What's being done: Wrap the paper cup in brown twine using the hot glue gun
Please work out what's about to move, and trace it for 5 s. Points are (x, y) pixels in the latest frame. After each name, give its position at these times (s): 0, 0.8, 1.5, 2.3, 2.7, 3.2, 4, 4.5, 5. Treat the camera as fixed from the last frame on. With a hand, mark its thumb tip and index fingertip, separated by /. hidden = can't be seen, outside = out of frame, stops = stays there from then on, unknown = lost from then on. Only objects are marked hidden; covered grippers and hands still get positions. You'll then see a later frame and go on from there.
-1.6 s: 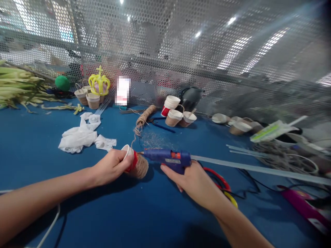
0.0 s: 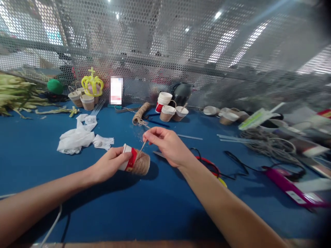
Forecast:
twine-wrapped red and white paper cup: (136, 161) (140, 167) (141, 168) (140, 157) (137, 158) (136, 160) (140, 168) (142, 174) (146, 197)
strand of brown twine: (144, 142) (144, 145) (143, 143) (139, 138) (139, 138) (139, 138) (139, 146) (139, 145) (133, 141)
left hand: (135, 152)/(135, 161) (135, 162)/(136, 173) (133, 169)/(128, 181) (131, 168)/(141, 171) (135, 156)/(138, 156) (138, 166)/(138, 162) (136, 172)/(136, 170) (141, 176)/(143, 178) (142, 203)/(159, 211)
right hand: (143, 133)/(145, 138) (142, 140)/(143, 146) (138, 148)/(140, 152) (146, 146)/(139, 150) (137, 169)/(139, 147) (137, 164)/(136, 149) (138, 148)/(140, 149) (137, 145)/(138, 148) unknown

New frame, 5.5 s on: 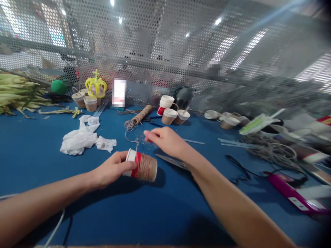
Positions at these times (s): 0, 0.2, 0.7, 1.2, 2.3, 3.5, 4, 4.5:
twine-wrapped red and white paper cup: (141, 166) (142, 167) (137, 165) (135, 161) stops
blue hot glue gun: (173, 140) (173, 140) (173, 140) (174, 136) (176, 169) (174, 175) (176, 172) (176, 172)
left hand: (139, 165)/(143, 164) (140, 167)/(142, 168) (141, 157)/(144, 163) (134, 152)/(135, 161) (136, 148)/(136, 158) (136, 151)/(135, 161) stops
right hand: (143, 133)/(146, 143) (141, 153)/(134, 154) (172, 131)/(170, 133) (173, 141)/(173, 142) (166, 180)/(164, 180) (175, 183)/(160, 183) (171, 179)/(161, 180) (175, 179)/(162, 179)

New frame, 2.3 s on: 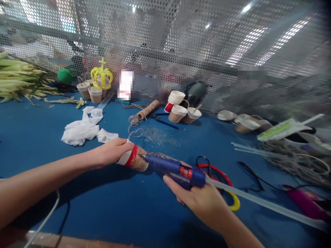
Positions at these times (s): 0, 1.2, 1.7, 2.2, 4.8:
blue hot glue gun: (181, 172) (177, 178) (180, 175) stops
right hand: (168, 182)/(165, 181) (178, 187)/(160, 184) (173, 181)/(162, 181) (179, 182)/(164, 180) (182, 183)/(165, 181)

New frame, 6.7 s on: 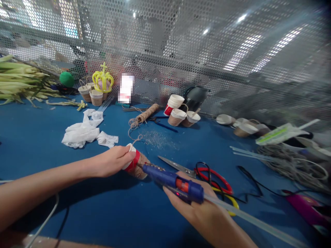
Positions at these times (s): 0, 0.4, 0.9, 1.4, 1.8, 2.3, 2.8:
blue hot glue gun: (179, 183) (180, 180) (180, 172) (181, 177) (180, 170) stops

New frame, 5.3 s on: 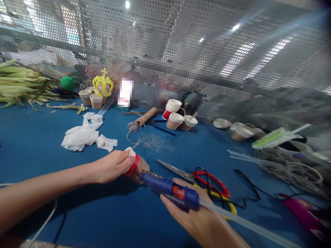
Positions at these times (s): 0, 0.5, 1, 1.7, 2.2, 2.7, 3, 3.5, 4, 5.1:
twine-wrapped red and white paper cup: (136, 166) (136, 166) (136, 168) (136, 167) (136, 166) (136, 167) (136, 166) (136, 164) (138, 167) (138, 175)
blue hot glue gun: hidden hidden hidden (177, 178) (174, 189) (178, 187) (199, 162) (186, 138) (180, 144) (180, 144)
strand of brown twine: (133, 143) (133, 143) (133, 143) (133, 143) (133, 143) (133, 143) (133, 143) (133, 143) (133, 143) (154, 148)

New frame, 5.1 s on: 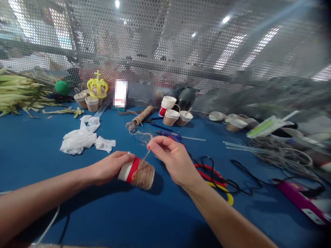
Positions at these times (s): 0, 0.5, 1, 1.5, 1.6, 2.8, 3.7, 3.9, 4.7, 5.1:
twine-wrapped red and white paper cup: (137, 172) (139, 176) (139, 176) (140, 176) (140, 175) (141, 175) (139, 159) (134, 162) (139, 172) (138, 171)
strand of brown twine: (149, 145) (145, 149) (145, 151) (143, 150) (143, 150) (140, 149) (125, 139) stops
left hand: (138, 155)/(137, 165) (138, 160)/(135, 172) (138, 164)/(135, 175) (137, 166)/(135, 177) (137, 165)/(135, 177) (137, 166)/(137, 179) (132, 150)/(136, 155) (131, 150)/(133, 157) (140, 161)/(142, 168) (138, 161)/(139, 168)
right hand: (149, 143)/(148, 147) (143, 146)/(144, 150) (142, 147)/(143, 153) (141, 151)/(143, 157) (141, 151)/(142, 157) (140, 153)/(142, 160) (140, 168)/(143, 147) (135, 176)/(140, 153) (136, 196)/(132, 159) (144, 171)/(141, 153)

